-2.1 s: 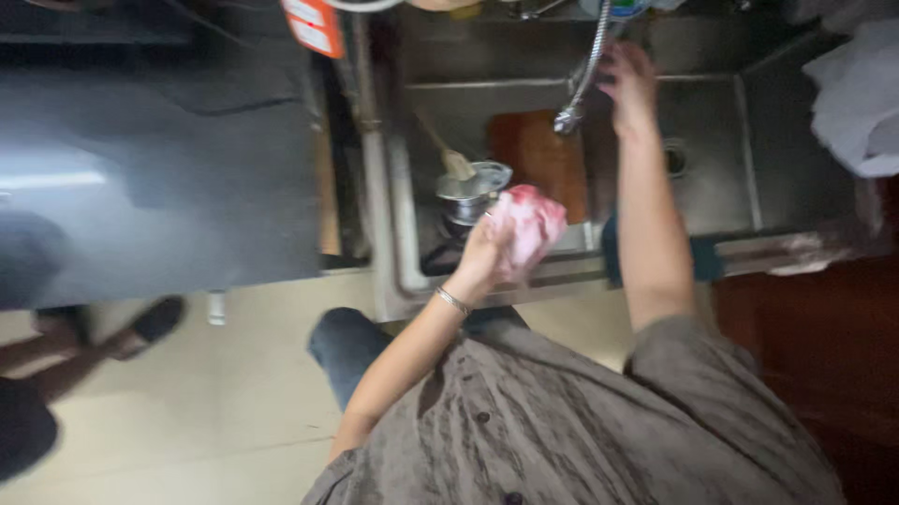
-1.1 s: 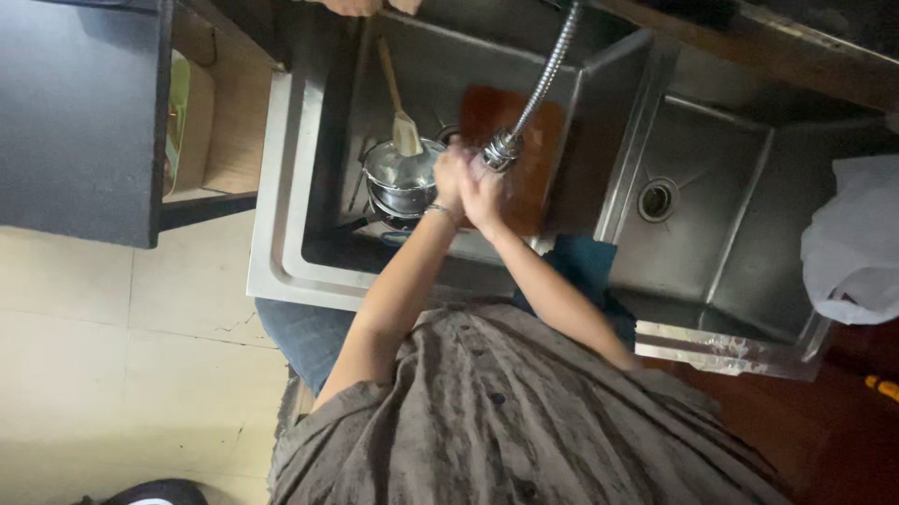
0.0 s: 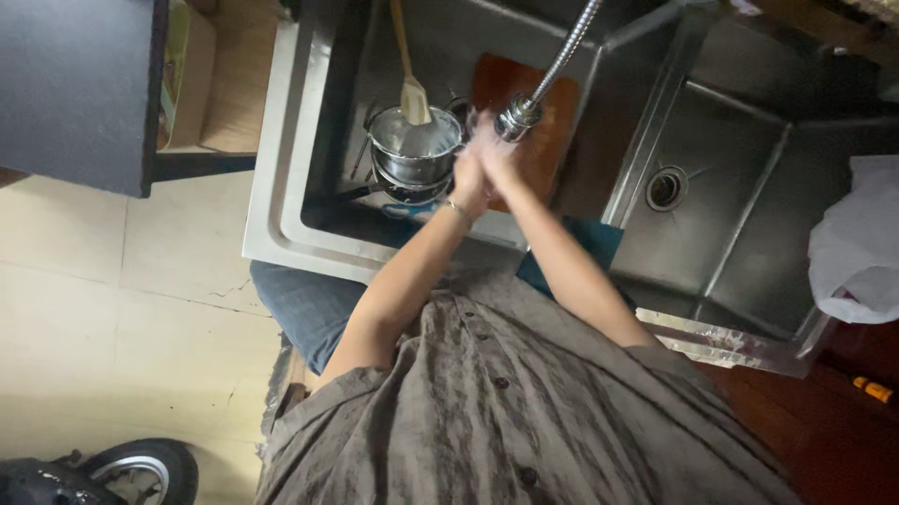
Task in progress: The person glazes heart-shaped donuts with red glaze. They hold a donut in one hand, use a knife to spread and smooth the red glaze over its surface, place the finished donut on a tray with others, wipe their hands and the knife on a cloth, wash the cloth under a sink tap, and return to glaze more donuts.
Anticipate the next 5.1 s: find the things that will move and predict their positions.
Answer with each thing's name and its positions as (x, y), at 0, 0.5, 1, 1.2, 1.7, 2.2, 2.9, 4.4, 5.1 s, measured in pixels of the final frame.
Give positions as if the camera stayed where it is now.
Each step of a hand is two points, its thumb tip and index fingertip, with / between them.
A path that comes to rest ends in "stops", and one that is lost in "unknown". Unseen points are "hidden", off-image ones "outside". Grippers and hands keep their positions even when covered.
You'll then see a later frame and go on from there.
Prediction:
pink cloth: (482, 135) (504, 139) (485, 133) (500, 146) (510, 150) (512, 173) (534, 157) (511, 168) (527, 181)
left hand: (488, 104)/(504, 99) (498, 95)/(513, 97) (478, 87)/(503, 100) (503, 103)/(507, 117) (505, 91)/(527, 103) (504, 118)/(522, 127) (534, 144)/(547, 155) (522, 129)/(535, 135) (527, 129)/(537, 141)
right hand: (467, 81)/(471, 75) (531, 38)/(532, 33) (486, 65)/(489, 67) (523, 72)/(514, 64) (514, 95)/(532, 80) (465, 98)/(488, 88) (603, 51)/(561, 83) (493, 147)/(494, 154) (506, 98)/(504, 114)

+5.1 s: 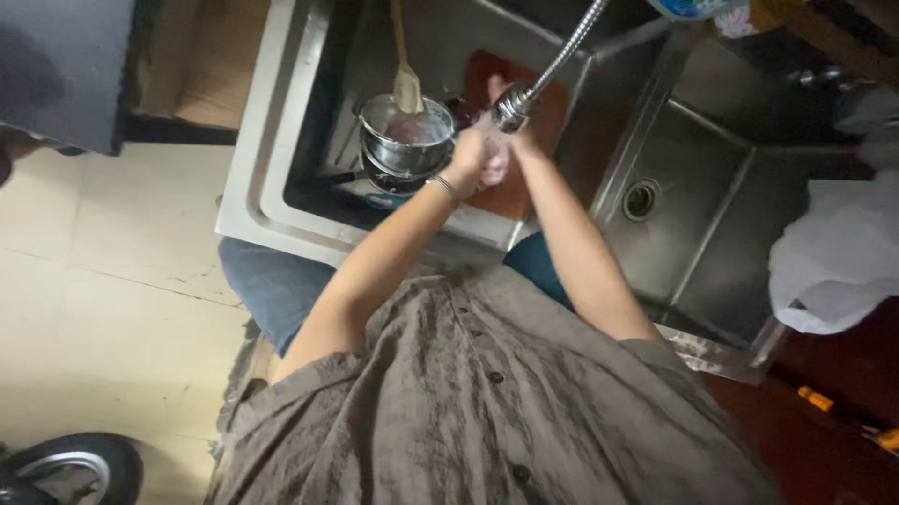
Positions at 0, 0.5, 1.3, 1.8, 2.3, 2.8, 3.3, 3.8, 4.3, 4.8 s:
pink cloth: (494, 154) (541, 138) (510, 133) (491, 129) (476, 142) (509, 136) (478, 133) (518, 140) (482, 141) (499, 170)
left hand: (498, 98)/(508, 113) (531, 149)/(530, 113) (484, 90)/(470, 59) (484, 79)/(500, 84) (480, 99)/(488, 111) (486, 116)/(496, 111) (502, 97)/(516, 91) (483, 113)/(493, 124) (495, 81)/(522, 99) (499, 109)/(519, 116)
right hand: (475, 58)/(474, 77) (568, 115)/(552, 113) (485, 84)/(467, 73) (496, 69)/(489, 58) (488, 134)/(489, 117) (561, 98)/(547, 103) (473, 91)/(472, 95) (550, 66)/(532, 78) (476, 113)/(470, 103) (500, 69)/(494, 63)

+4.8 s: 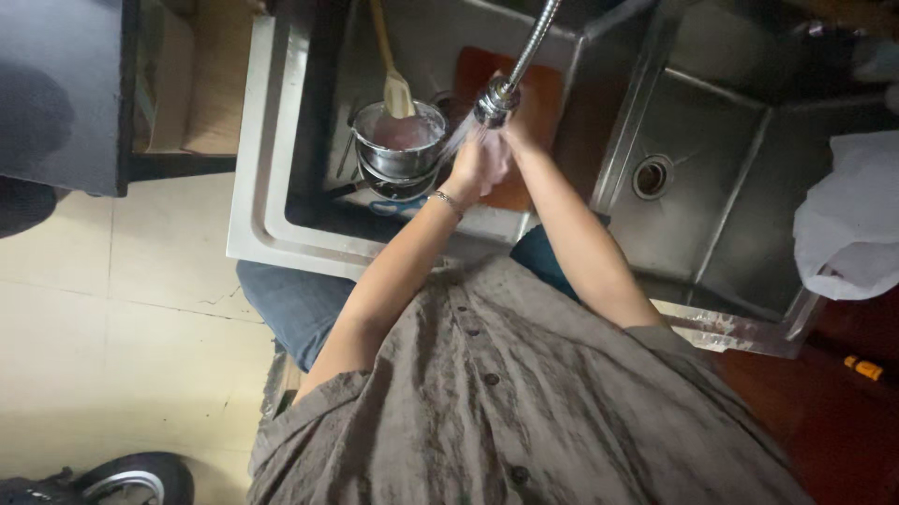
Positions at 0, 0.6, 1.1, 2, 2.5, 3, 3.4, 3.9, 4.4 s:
pink cloth: (493, 157) (529, 87) (479, 126) (502, 179) (497, 156) (484, 207) hidden hidden hidden
left hand: (487, 96)/(508, 101) (499, 129)/(486, 104) (490, 126)/(489, 105) (525, 204)/(523, 186) (496, 158)/(489, 142) (520, 213)/(517, 216) (517, 195)/(499, 190) (496, 174)/(497, 160) (501, 201)/(487, 177)
right hand: (482, 57)/(475, 52) (540, 27)/(540, 17) (491, 81)/(499, 22) (493, 169)/(487, 152) (484, 161)/(481, 148) (499, 185)/(491, 167) (502, 161)/(507, 162) (494, 158)/(497, 158) (492, 195)/(491, 190)

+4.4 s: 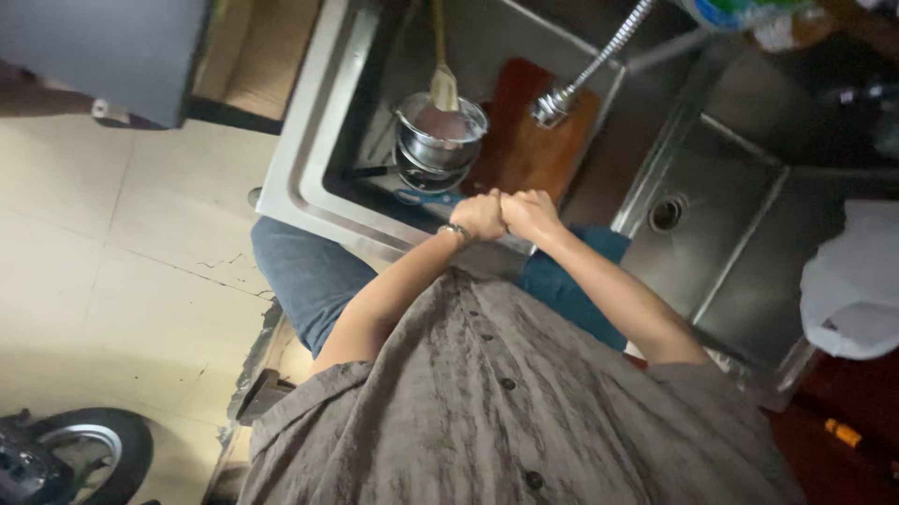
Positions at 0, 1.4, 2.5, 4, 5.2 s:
left hand: (510, 221)/(499, 195) (26, 410)/(53, 353) outside outside outside
right hand: (501, 214)/(501, 209) (62, 360)/(55, 355) outside outside outside

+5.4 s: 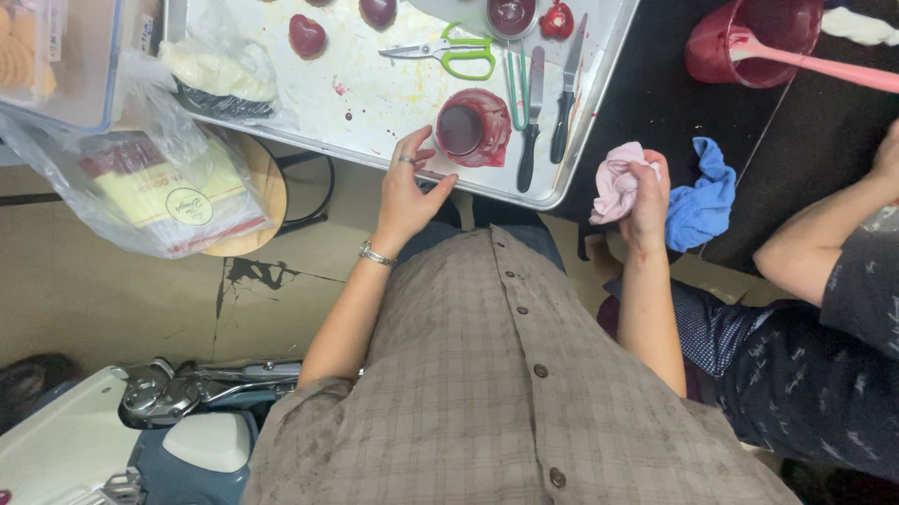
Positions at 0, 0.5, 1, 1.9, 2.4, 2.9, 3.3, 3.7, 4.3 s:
pink cloth: (620, 182) (631, 160) (614, 150) (585, 167) (277, 82) stops
red-glazed heart-shaped donut: (308, 35) (308, 35) (308, 35) (264, 48) (341, 61) (492, 182) (470, 205) (465, 207) (426, 50)
left hand: (455, 176)/(427, 126) (451, 165)/(423, 112) (321, 37)/(240, 2) (287, 40)/(242, 37) (346, 89)/(303, 47) (467, 194)/(443, 130) (400, 175)/(400, 116) (400, 183)/(392, 123) (119, 79)/(92, 47)
right hand: (636, 155)/(635, 145) (630, 147)/(649, 126) (614, 135)/(641, 109) (594, 137)/(633, 115) (601, 98)/(593, 93) (537, 169)/(511, 167) (507, 197)/(489, 182) (495, 197)/(484, 183) (433, 42)/(423, 41)

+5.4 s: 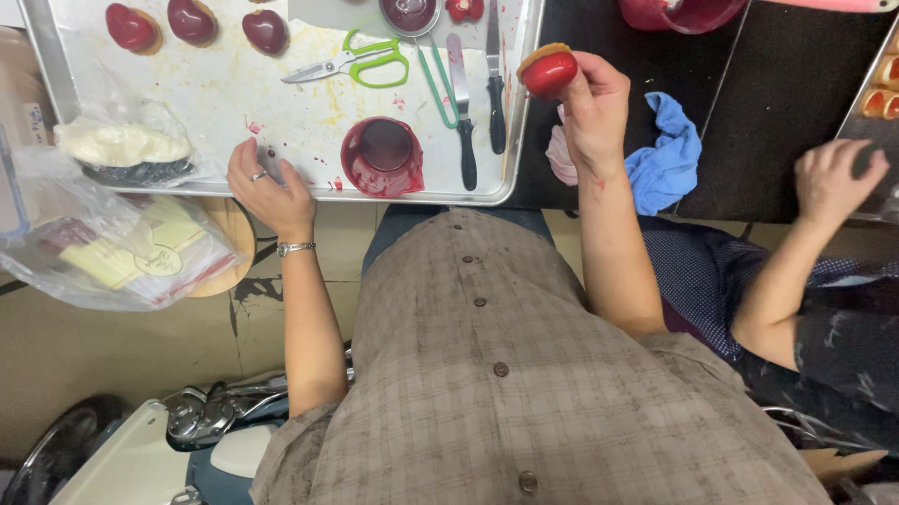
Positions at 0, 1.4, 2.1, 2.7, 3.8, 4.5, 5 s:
red-glazed heart-shaped donut: (548, 72) (502, 111) (497, 74) (498, 66) (464, 80) (471, 75) (479, 77)
left hand: (284, 142)/(240, 114) (238, 138)/(191, 111) (236, 138)/(195, 113) (239, 136)/(199, 108) (262, 129)/(228, 101) (277, 125)/(249, 101) (294, 129)/(269, 106)
right hand: (566, 66)/(555, 52) (514, 86)/(503, 89) (526, 72)/(516, 67) (528, 61)/(516, 58) (471, 66)/(467, 68) (475, 59)/(472, 62) (486, 61)/(481, 63)

